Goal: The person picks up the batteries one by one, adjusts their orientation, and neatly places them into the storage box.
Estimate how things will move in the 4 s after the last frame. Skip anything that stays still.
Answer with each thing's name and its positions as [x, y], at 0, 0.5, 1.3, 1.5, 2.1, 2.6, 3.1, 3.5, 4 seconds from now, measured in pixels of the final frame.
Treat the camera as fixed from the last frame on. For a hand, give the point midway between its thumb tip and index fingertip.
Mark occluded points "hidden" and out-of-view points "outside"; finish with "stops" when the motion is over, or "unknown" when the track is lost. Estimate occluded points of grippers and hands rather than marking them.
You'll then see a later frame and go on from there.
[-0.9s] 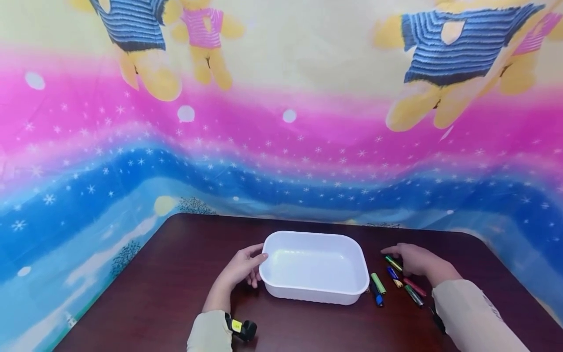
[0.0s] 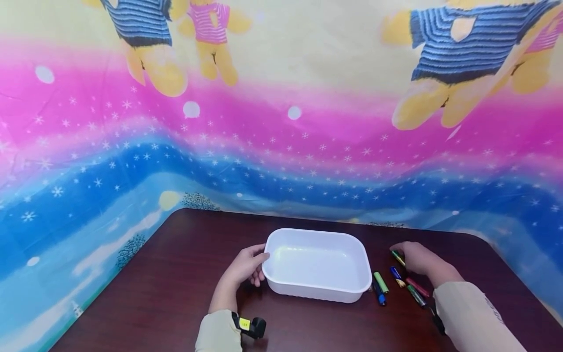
green and yellow battery: [398, 258] [397, 255] [394, 245] [389, 242] [372, 233] [359, 230] [352, 228] [346, 229] [337, 231]
right hand: [404, 260] [404, 260] [398, 249] [394, 245] [375, 235] [362, 232] [354, 231] [348, 232] [340, 233]

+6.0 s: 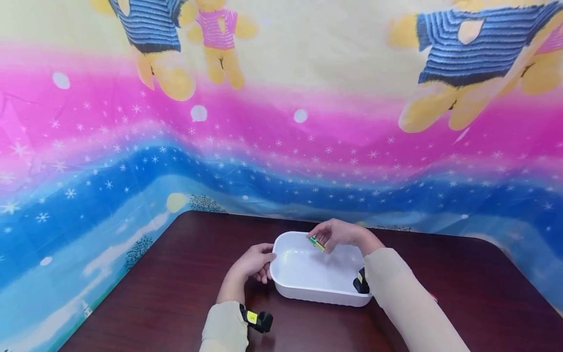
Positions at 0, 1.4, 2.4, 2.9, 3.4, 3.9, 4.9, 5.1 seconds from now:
green and yellow battery: [317, 243] [294, 257] [288, 259] stops
right hand: [320, 246] [296, 260] [290, 261] [290, 259] [320, 231] [407, 261] [431, 298] [431, 297]

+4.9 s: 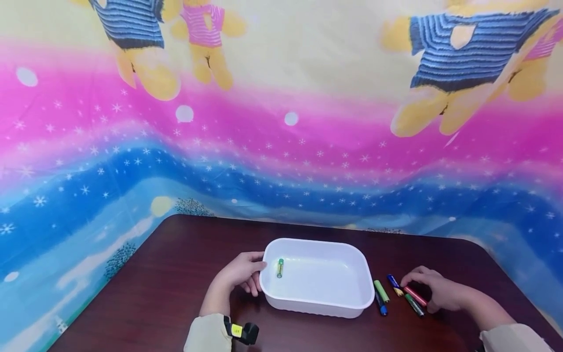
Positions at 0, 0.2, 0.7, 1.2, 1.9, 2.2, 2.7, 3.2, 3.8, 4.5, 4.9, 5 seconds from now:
red battery: [415, 296] [415, 296] [414, 272] [409, 270] [395, 261] [388, 258] [376, 251] [364, 245] [353, 238] [336, 232] [330, 230] [328, 229]
right hand: [422, 302] [421, 300] [418, 277] [410, 273] [397, 264] [390, 259] [377, 252] [367, 247] [355, 240] [339, 234] [333, 232] [332, 231]

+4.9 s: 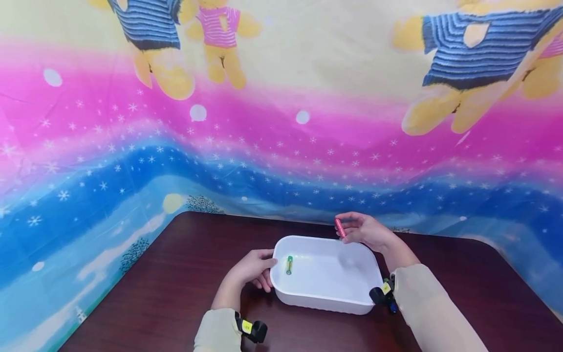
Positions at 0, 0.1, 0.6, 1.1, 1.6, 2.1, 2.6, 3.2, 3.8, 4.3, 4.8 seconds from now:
red battery: [340, 228] [338, 227] [333, 224] [322, 238] [315, 247] [311, 256] [304, 263] [298, 264] [296, 264] stops
right hand: [342, 230] [341, 229] [335, 227] [325, 241] [319, 250] [314, 260] [307, 267] [301, 268] [299, 267] [309, 252] [397, 264]

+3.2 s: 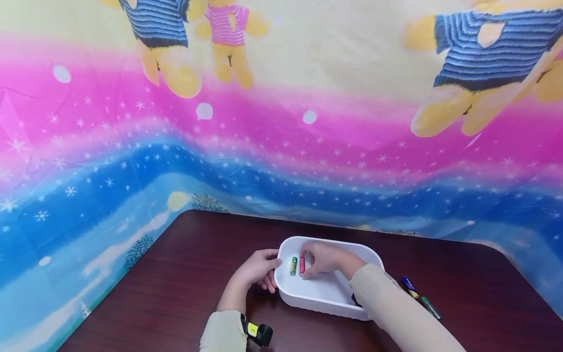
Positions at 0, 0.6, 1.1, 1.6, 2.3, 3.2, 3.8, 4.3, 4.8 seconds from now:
dark green and silver battery: [430, 308] [430, 308] [430, 308] [430, 308] [430, 308] [429, 307] [428, 306] [430, 302] [427, 292]
right hand: [305, 269] [303, 269] [314, 253] [404, 268] [441, 314] unknown

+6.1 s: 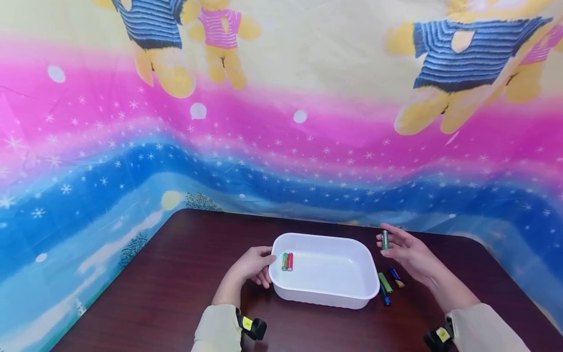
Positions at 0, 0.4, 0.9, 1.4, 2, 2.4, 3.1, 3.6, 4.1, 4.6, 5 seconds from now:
dark green and silver battery: [385, 240] [369, 239] [355, 231] [343, 224] [334, 219] [324, 223] [313, 245] [306, 258] [298, 260] stops
right hand: [384, 238] [369, 238] [357, 232] [345, 224] [334, 218] [325, 223] [315, 247] [308, 262] [300, 264] stops

